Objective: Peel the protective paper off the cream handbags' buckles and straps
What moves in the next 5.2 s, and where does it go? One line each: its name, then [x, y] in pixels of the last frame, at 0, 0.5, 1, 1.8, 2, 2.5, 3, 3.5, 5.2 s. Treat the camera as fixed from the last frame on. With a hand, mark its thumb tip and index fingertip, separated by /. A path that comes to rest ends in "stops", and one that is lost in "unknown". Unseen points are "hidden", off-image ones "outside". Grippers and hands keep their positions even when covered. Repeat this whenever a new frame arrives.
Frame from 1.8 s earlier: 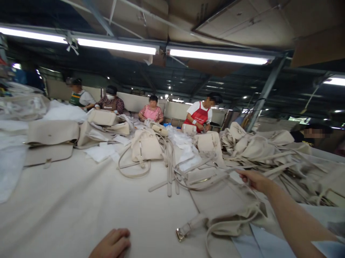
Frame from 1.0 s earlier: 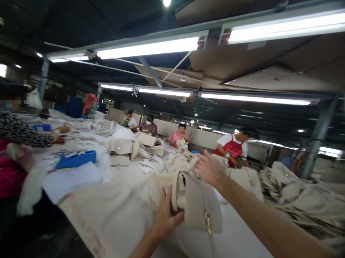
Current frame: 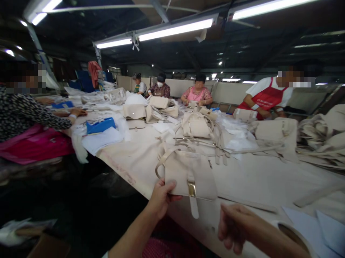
cream handbag with gold buckle: [189, 176] [181, 181] [189, 181] [192, 185] [192, 186] [190, 184] [189, 181] [188, 184] [187, 180]
left hand: [179, 182]/[175, 178] [183, 208]/[184, 211] [210, 209]/[213, 214] [211, 217]/[218, 222] [212, 217]/[217, 222] [201, 216]/[200, 226] [201, 214]/[183, 200] [196, 207]/[183, 201] [199, 206]/[186, 202]
right hand: [215, 199]/[218, 225] [190, 200]/[185, 201] [215, 217]/[206, 202] [222, 221]/[209, 225] [215, 213]/[210, 221] [209, 212]/[194, 221] [202, 204]/[195, 214] [203, 200]/[187, 205] [200, 197]/[188, 198]

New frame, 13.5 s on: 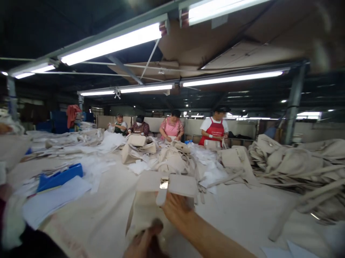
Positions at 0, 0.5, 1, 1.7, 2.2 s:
cream handbag with gold buckle: hidden hidden [147, 230] [142, 241] [143, 236]

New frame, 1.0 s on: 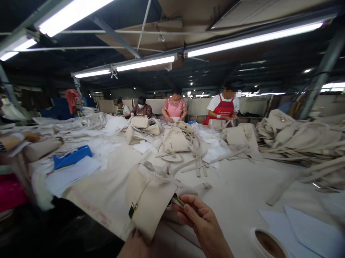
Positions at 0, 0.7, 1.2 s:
cream handbag with gold buckle: [152, 199] [148, 208] [149, 204]
left hand: [164, 257]/[165, 251] [181, 219]/[179, 215] [182, 218]/[178, 220]
right hand: [184, 205]/[182, 201] [187, 227]/[183, 229] [190, 233]/[186, 225]

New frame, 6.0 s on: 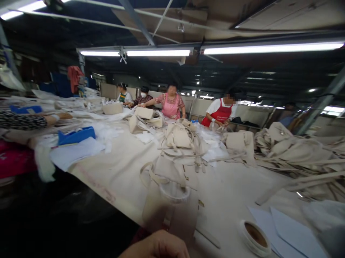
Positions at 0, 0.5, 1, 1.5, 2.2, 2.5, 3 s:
cream handbag with gold buckle: hidden [172, 195] [172, 190] [171, 203] [173, 200] stops

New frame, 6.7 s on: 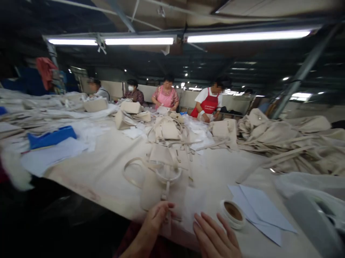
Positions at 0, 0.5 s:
white protective tissue sheet: [193, 208] [172, 231]
left hand: [169, 206]/[173, 207] [171, 212]/[172, 210]
right hand: [201, 239]/[189, 229] [185, 211]/[178, 214]

